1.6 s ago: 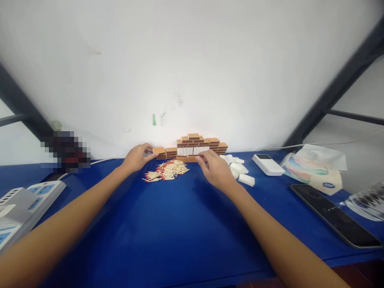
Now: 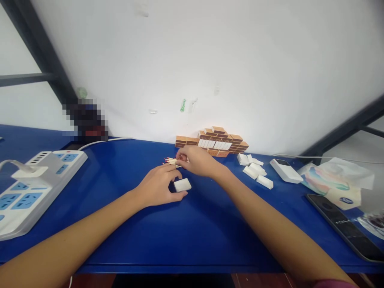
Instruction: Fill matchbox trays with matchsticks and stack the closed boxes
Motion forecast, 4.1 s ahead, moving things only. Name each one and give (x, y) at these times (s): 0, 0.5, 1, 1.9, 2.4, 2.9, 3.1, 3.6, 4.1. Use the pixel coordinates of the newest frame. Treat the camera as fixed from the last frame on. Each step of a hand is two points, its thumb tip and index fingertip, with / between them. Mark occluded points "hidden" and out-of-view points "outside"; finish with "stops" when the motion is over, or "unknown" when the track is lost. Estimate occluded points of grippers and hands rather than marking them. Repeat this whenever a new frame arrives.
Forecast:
small bunch of matchsticks: hidden hidden hidden (185, 162) (182, 177) (183, 184) stops
left hand: (184, 193)/(180, 183) (179, 194)/(176, 186) (181, 199)/(178, 192) (180, 192)/(178, 184) stops
right hand: (178, 161)/(179, 161) (176, 161)/(174, 160) (175, 164)/(176, 164) (188, 166)/(190, 167) (185, 182)/(188, 183) (189, 186)/(190, 188) (190, 186)/(191, 189) (195, 185)/(193, 187) (187, 185)/(186, 186)

